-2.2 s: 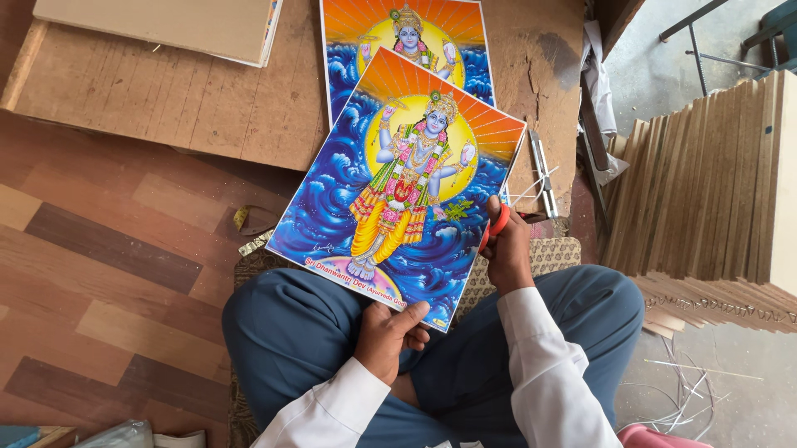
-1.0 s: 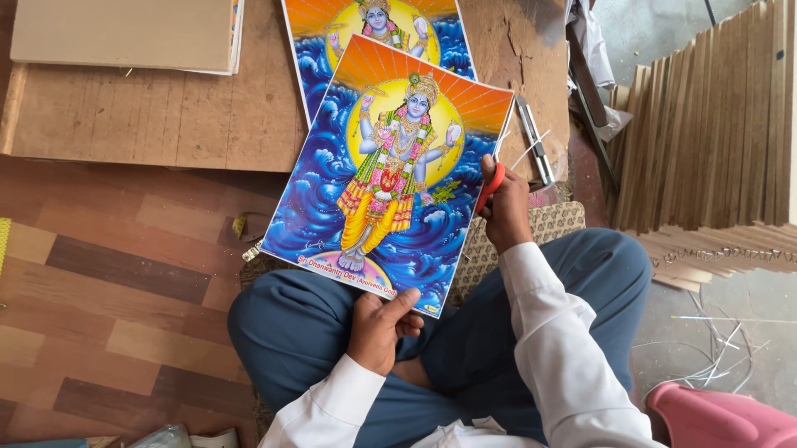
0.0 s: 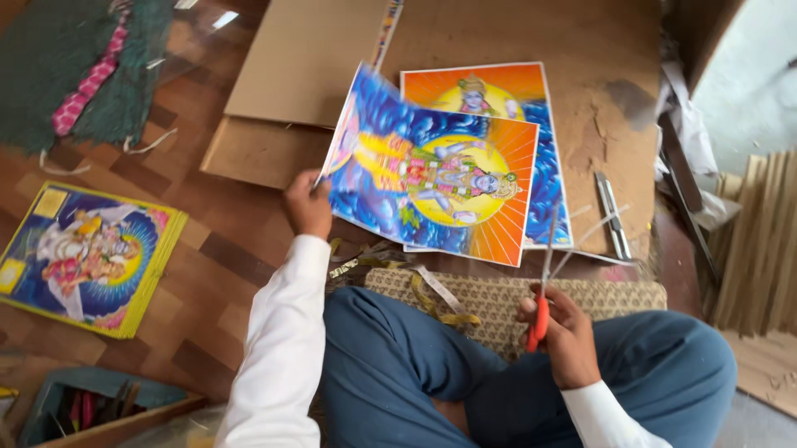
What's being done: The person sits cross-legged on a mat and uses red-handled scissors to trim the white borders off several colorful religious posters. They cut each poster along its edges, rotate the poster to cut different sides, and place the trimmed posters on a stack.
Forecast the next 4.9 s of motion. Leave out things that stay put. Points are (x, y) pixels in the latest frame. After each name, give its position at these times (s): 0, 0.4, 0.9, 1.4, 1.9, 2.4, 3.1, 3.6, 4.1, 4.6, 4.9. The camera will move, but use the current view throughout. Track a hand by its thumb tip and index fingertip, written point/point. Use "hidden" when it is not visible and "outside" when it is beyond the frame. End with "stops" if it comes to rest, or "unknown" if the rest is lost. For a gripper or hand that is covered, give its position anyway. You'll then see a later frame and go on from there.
red-handled scissors: (544, 284) (544, 296) (519, 309) (523, 306) (526, 304) (503, 314) (510, 318) (511, 315) (511, 316) (512, 319) (517, 307)
blue and orange Dhanwantri poster: (430, 171) (324, 114) (326, 144) stops
blue and orange Dhanwantri poster: (483, 152) (483, 152) (483, 152) (477, 175) (476, 185) (442, 177) (425, 172) (425, 176) (426, 176) (429, 176) (439, 182)
left hand: (325, 182)/(321, 176) (318, 199)/(311, 195) (379, 228)/(372, 241) (406, 236)/(393, 230) (393, 224)/(391, 220) (335, 227)/(331, 230) (486, 259)/(480, 253) (493, 265)/(483, 253) (493, 266)/(484, 256) (496, 267)/(488, 259) (500, 279)/(493, 277)
right hand: (528, 304)/(528, 289) (526, 312)/(530, 298) (508, 321)/(505, 308) (509, 319)/(511, 305) (510, 319)/(510, 308) (492, 328)/(491, 317) (511, 333)/(497, 324) (505, 326)/(496, 318) (500, 331)/(496, 319) (496, 334)/(497, 320) (508, 315)/(502, 306)

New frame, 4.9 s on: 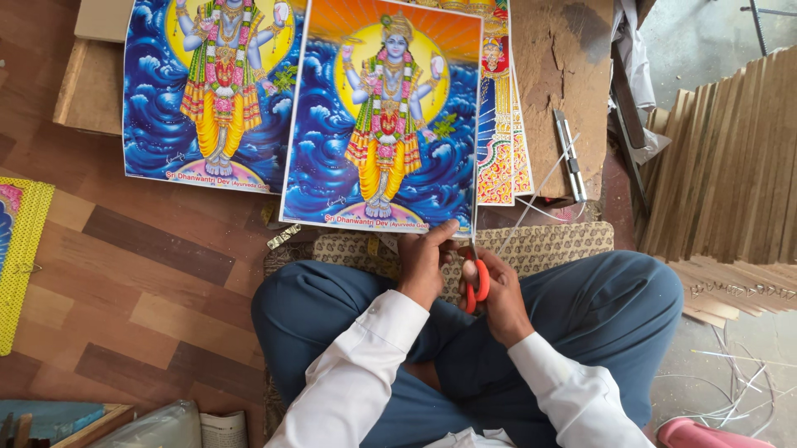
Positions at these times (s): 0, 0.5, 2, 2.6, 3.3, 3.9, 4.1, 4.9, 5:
red-handled scissors: (474, 251) (477, 247) (484, 223) (491, 211) (502, 205) (507, 211) (514, 203) (534, 194) (533, 195)
blue and orange Dhanwantri poster: (385, 119) (388, 124) (397, 135) (406, 152) (411, 171) (418, 171) (425, 180) (432, 191) (432, 191)
left hand: (454, 223)/(446, 222) (457, 228)/(449, 225) (457, 245)/(453, 241) (455, 268)/(451, 262) (449, 293)/(444, 284) (450, 294)/(445, 284) (450, 303)/(445, 295) (437, 319)/(436, 309) (437, 319)/(435, 307)
right hand: (467, 262)/(458, 252) (466, 257)/(457, 249) (474, 228)/(466, 222) (482, 211)/(474, 225) (495, 206)/(487, 223) (495, 209)/(490, 227) (501, 203)/(496, 222) (521, 193)/(513, 210) (520, 194)/(511, 210)

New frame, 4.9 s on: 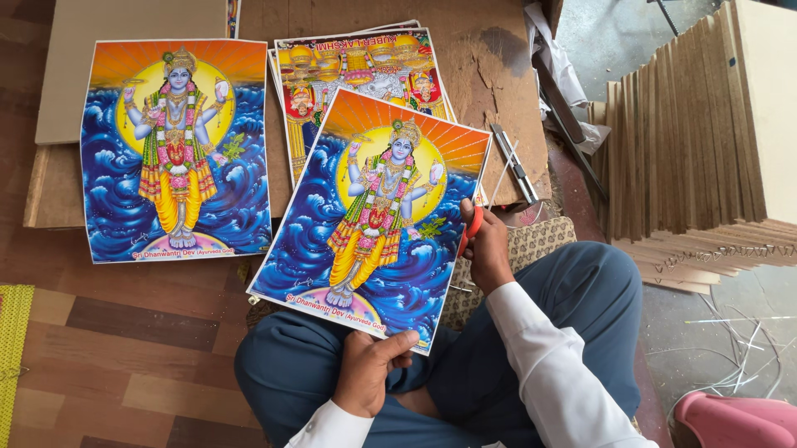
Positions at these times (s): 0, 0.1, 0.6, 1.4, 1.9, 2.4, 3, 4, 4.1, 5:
red-handled scissors: (479, 199) (479, 201) (486, 201) (456, 248) (442, 298) (441, 292) (442, 294) (442, 282) (442, 278) (441, 267)
blue and orange Dhanwantri poster: (375, 218) (375, 217) (382, 229) (291, 192) (295, 189) (298, 193) (302, 193) (312, 192) (313, 194) (319, 199)
left hand: (410, 336)/(409, 326) (410, 336)/(407, 325) (409, 348)/(404, 330) (276, 270)/(264, 264) (401, 246)/(401, 243) (409, 246)/(408, 240) (411, 248)/(410, 244) (416, 255)/(419, 252) (416, 255)/(419, 253) (419, 266)/(416, 263)
right hand: (467, 201)/(465, 218) (466, 202)/(463, 218) (475, 202)/(473, 216) (445, 261)/(442, 251) (443, 311)/(431, 312) (436, 306)/(428, 299) (434, 309)/(429, 300) (434, 295)/(430, 290) (434, 293)/(429, 288) (433, 275)/(428, 272)

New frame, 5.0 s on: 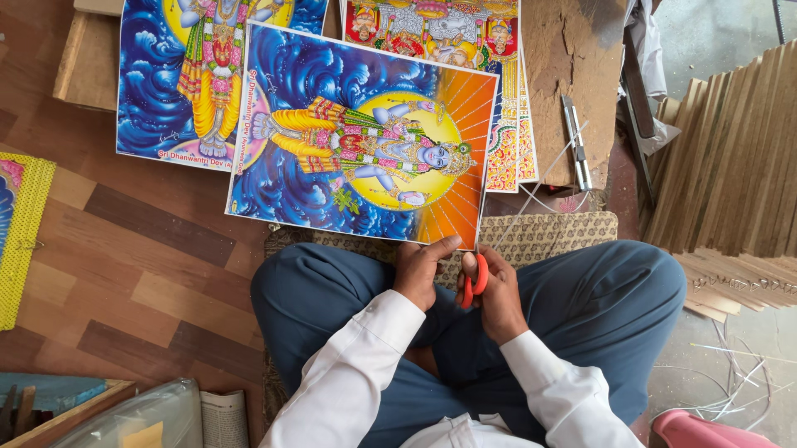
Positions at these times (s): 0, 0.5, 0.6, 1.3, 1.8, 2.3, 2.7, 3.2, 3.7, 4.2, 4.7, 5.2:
red-handled scissors: (477, 248) (479, 245) (482, 240) (486, 227) (484, 226) (495, 215) (504, 202) (528, 212) (482, 232) (472, 259) (462, 267) (464, 263)
blue and orange Dhanwantri poster: (364, 142) (365, 145) (366, 150) (371, 156) (369, 156) (374, 161) (378, 167) (365, 150) (353, 80) (356, 87) (360, 92) (362, 92)
left hand: (453, 240)/(449, 236) (454, 247)/(451, 238) (455, 253)/(453, 243) (452, 266)/(448, 247) (449, 268)/(446, 250) (452, 274)/(447, 257) (449, 284)/(446, 266) (413, 254)/(396, 229) (289, 162)/(260, 142) (407, 199)/(408, 200) (432, 203)/(431, 199) (436, 205)/(435, 199)
right hand: (467, 254)/(459, 249) (472, 251)/(463, 254) (474, 246)/(465, 247) (479, 232)/(467, 236) (477, 232)/(467, 232) (487, 217)/(479, 224) (498, 204)/(489, 218) (516, 206)/(508, 219) (470, 244)/(464, 238) (471, 271)/(457, 273) (460, 282)/(446, 274) (457, 276)/(447, 269)

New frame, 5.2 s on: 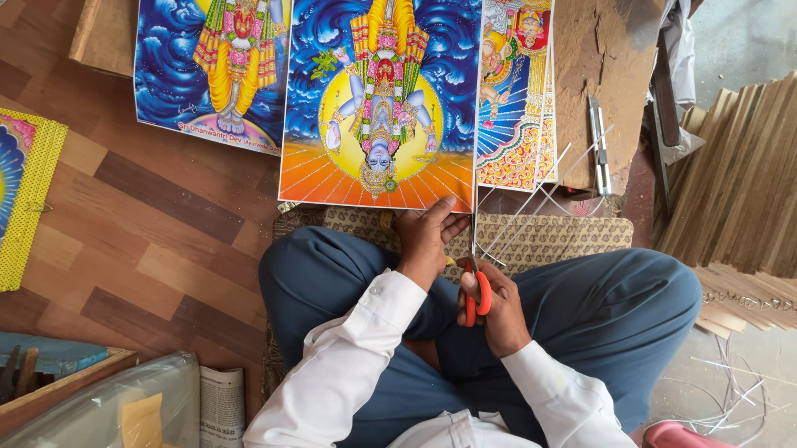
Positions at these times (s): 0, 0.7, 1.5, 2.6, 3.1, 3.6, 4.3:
red-handled scissors: (474, 259) (476, 261) (479, 248) (492, 219) (494, 218) (507, 210) (525, 196)
blue and orange Dhanwantri poster: (381, 78) (385, 79) (398, 91) (416, 116) (417, 118) (425, 132) (437, 138)
left hand: (449, 198)/(448, 193) (451, 199)/(449, 196) (455, 213)/(455, 209) (456, 243)/(457, 236) (457, 247)/(458, 239) (456, 263)/(457, 254) (458, 269)/(458, 258)
right hand: (467, 272)/(456, 264) (460, 278)/(458, 263) (467, 260)/(461, 249) (484, 224)/(472, 227) (484, 222)/(474, 221) (497, 212)/(494, 230) (517, 194)/(511, 214)

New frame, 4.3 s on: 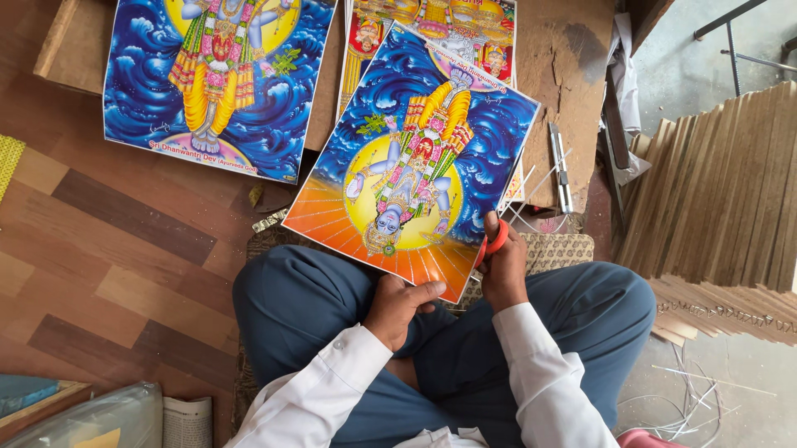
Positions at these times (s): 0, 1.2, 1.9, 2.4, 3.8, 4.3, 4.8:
red-handled scissors: (501, 214) (523, 193) (525, 198) (496, 242) (473, 260) stops
blue and orange Dhanwantri poster: (417, 158) (419, 174) (408, 184) (346, 101) (332, 103) (233, 46) (238, 46)
left hand: (439, 286)/(438, 274) (426, 302)/(428, 292) (409, 310)/(410, 304) (216, 164)/(200, 159) (376, 189)/(352, 182) (129, 95)/(113, 72) (365, 164)/(321, 135)
right hand: (493, 212)/(488, 232) (517, 190)/(509, 211) (518, 190)/(508, 208) (483, 251)/(477, 245) (465, 275)/(455, 265) stops

